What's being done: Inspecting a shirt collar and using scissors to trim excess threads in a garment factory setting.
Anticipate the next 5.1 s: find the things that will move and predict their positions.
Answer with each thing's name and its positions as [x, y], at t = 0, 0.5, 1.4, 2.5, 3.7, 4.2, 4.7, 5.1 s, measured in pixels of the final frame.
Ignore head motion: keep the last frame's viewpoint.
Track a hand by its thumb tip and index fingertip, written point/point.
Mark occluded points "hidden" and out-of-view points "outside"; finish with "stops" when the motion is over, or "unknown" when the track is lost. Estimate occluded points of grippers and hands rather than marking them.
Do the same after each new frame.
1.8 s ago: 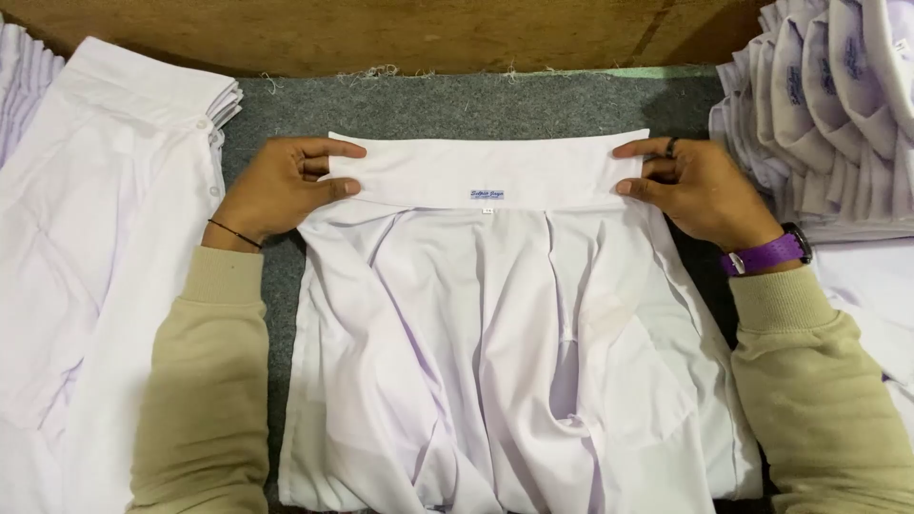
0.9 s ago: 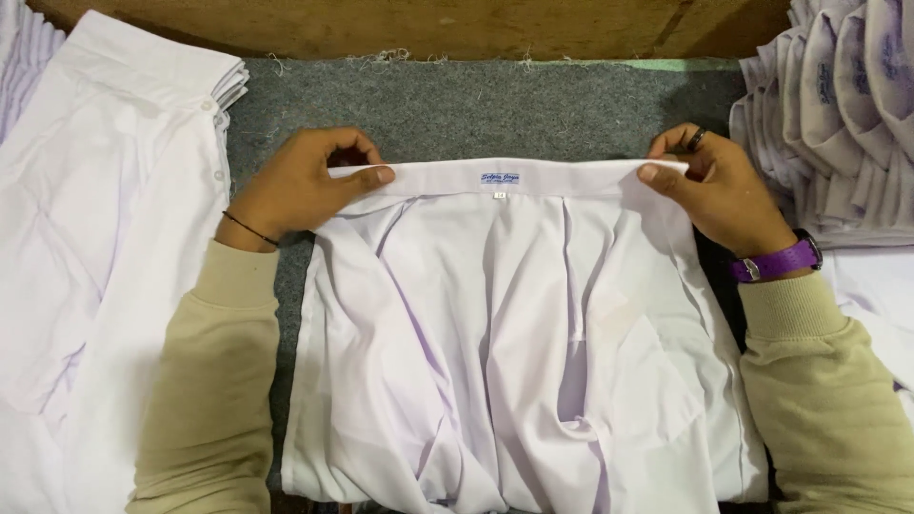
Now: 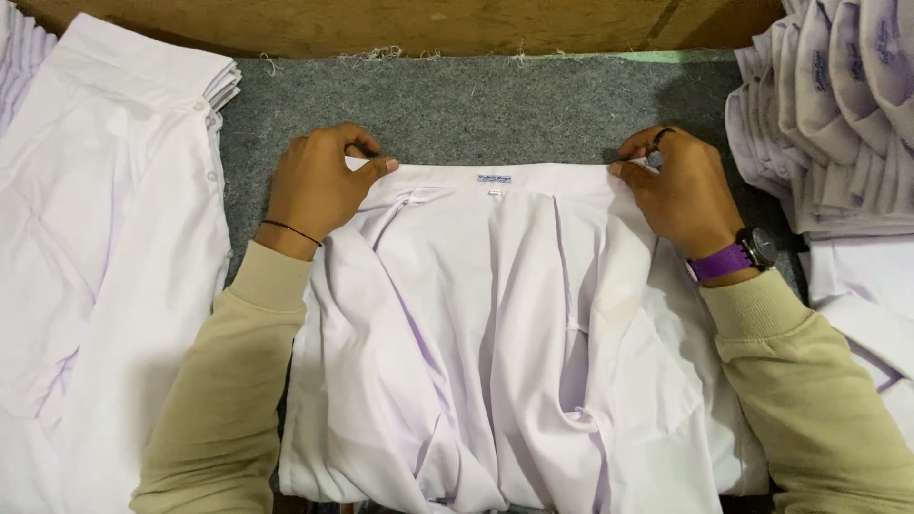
left hand: [388, 164]/[377, 153] [495, 238]/[476, 182] [411, 208]/[361, 170] [395, 158]/[378, 149] [431, 226]/[423, 212] [405, 208]/[396, 189] [472, 250]/[467, 241] [494, 274]/[478, 268]
right hand: [621, 164]/[620, 153] [528, 225]/[527, 181] [568, 195]/[569, 179] [623, 165]/[648, 151] [595, 220]/[607, 214] [592, 219]/[600, 206] [568, 242]/[562, 242] [538, 271]/[542, 265]

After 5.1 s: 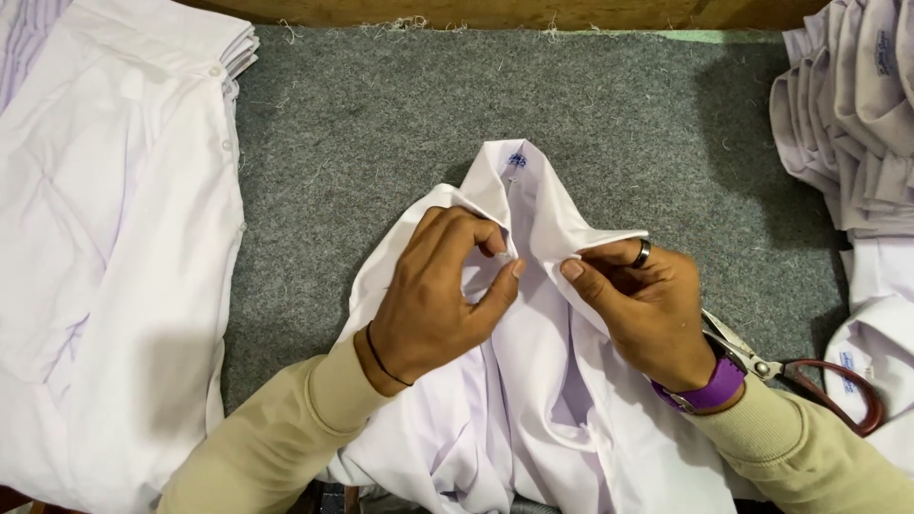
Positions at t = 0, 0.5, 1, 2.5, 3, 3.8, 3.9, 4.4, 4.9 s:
left hand: [519, 259]/[502, 252] [525, 264]/[534, 241] [535, 273]/[537, 255] [534, 274]/[536, 261] [535, 285]/[529, 269] [535, 281]/[531, 277] [533, 277]/[532, 275] [529, 280]/[525, 276] [526, 281]/[526, 270]
right hand: [563, 260]/[567, 253] [565, 278]/[575, 263] [579, 262]/[584, 267] [560, 285]/[573, 282] [551, 288]/[551, 279] [569, 286]/[553, 286] [564, 287]/[553, 285] [558, 295]/[562, 286] [557, 291]/[562, 289]

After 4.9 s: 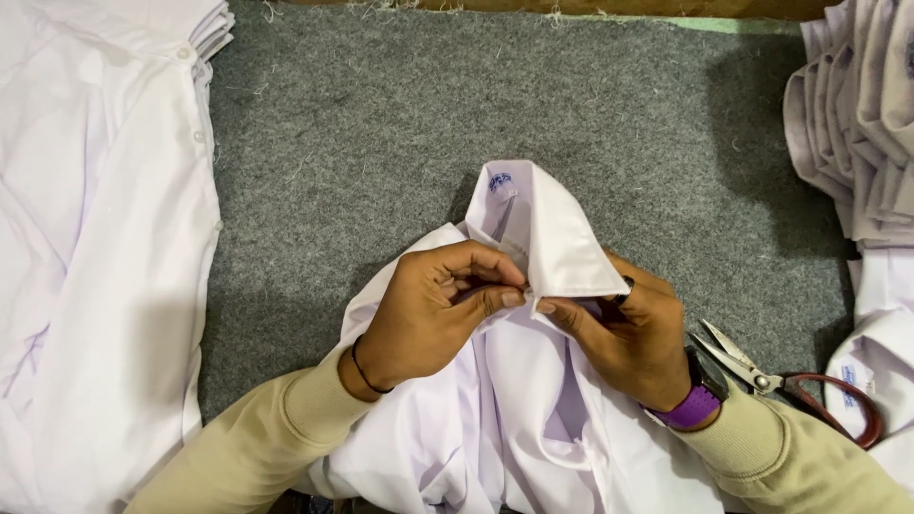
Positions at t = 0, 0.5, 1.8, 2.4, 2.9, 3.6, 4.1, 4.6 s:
left hand: [523, 293]/[523, 281] [530, 291]/[527, 283] [520, 282]/[530, 289] [543, 318]/[530, 286] [536, 303]/[523, 287] [531, 299]/[517, 290] [523, 299]/[504, 306] [518, 298]/[498, 310]
right hand: [555, 302]/[560, 300] [544, 295]/[556, 304] [548, 293]/[551, 293] [572, 288]/[574, 280] [577, 281]/[586, 264] [552, 302]/[554, 295] [547, 304]/[582, 323] [532, 320]/[576, 327]

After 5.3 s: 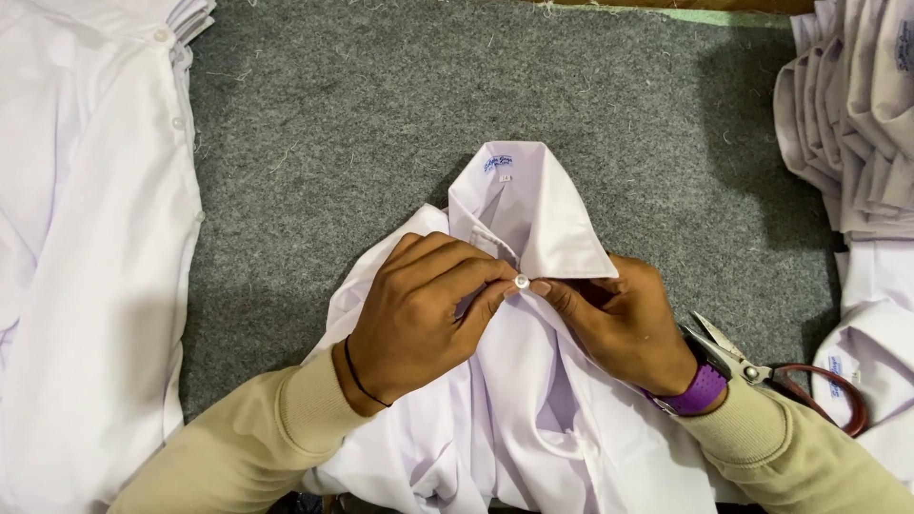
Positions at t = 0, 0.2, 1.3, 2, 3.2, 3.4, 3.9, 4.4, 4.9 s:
left hand: [511, 280]/[510, 275] [511, 278]/[510, 276] [514, 283]/[511, 277] [512, 276]/[519, 276] [510, 290]/[519, 274] [528, 303]/[522, 275] [511, 291]/[515, 267] [511, 295]/[521, 268] [514, 283]/[511, 269]
right hand: [537, 291]/[573, 311] [535, 293]/[578, 312] [543, 285]/[572, 309] [545, 287]/[584, 316] [534, 302]/[545, 285] [533, 295]/[562, 301] [524, 297]/[538, 269] [511, 317]/[540, 264] [545, 285]/[578, 301]

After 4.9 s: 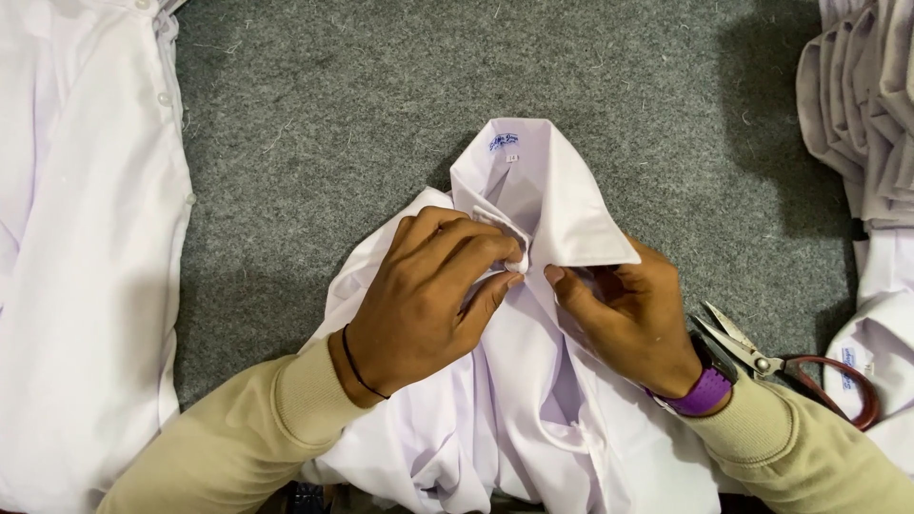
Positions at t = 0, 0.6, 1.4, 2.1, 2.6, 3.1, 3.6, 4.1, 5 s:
left hand: [520, 272]/[517, 257] [540, 285]/[506, 266] [518, 280]/[512, 277] [524, 289]/[522, 269] [530, 292]/[531, 268] [525, 292]/[527, 272] [528, 292]/[526, 272] [532, 295]/[526, 277] [529, 295]/[544, 287]
right hand: [551, 273]/[584, 290] [553, 278]/[569, 291] [547, 299]/[591, 311] [538, 288]/[606, 329] [554, 288]/[603, 306] [544, 295]/[591, 310] [552, 292]/[577, 306] [550, 293]/[595, 310] [549, 289]/[591, 324]

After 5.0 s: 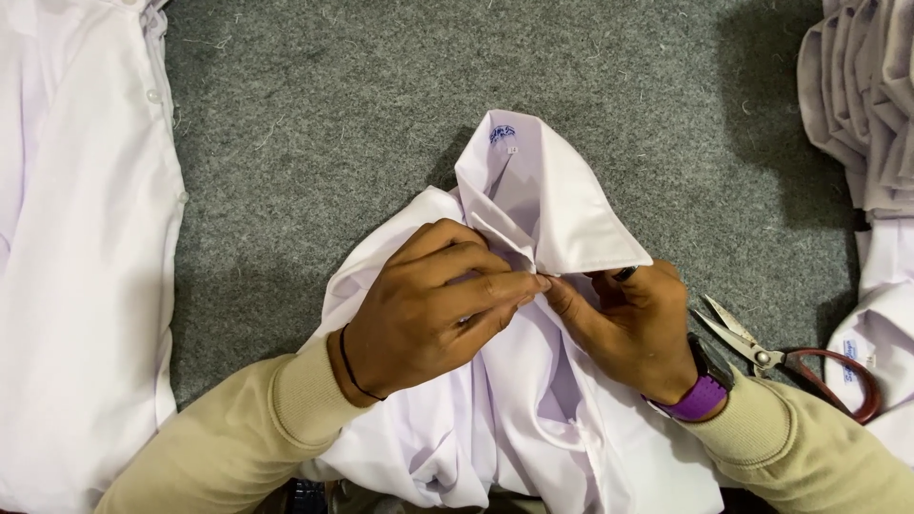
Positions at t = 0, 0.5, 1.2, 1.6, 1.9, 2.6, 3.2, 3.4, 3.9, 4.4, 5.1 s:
left hand: [524, 290]/[539, 282] [533, 293]/[521, 264] [527, 278]/[521, 258] [527, 286]/[522, 267] [527, 291]/[521, 268] [514, 288]/[523, 264] [517, 278]/[519, 254] [517, 279]/[520, 260] [509, 275]/[519, 266] [507, 269]/[516, 253] [521, 287]/[528, 267]
right hand: [545, 284]/[589, 319] [543, 284]/[587, 313] [553, 281]/[573, 266] [544, 288]/[554, 277] [548, 297]/[555, 287] [543, 294]/[551, 270] [533, 287]/[556, 266] [529, 287]/[548, 264] [530, 289]/[549, 262] [536, 286]/[546, 254] [541, 291]/[543, 252]

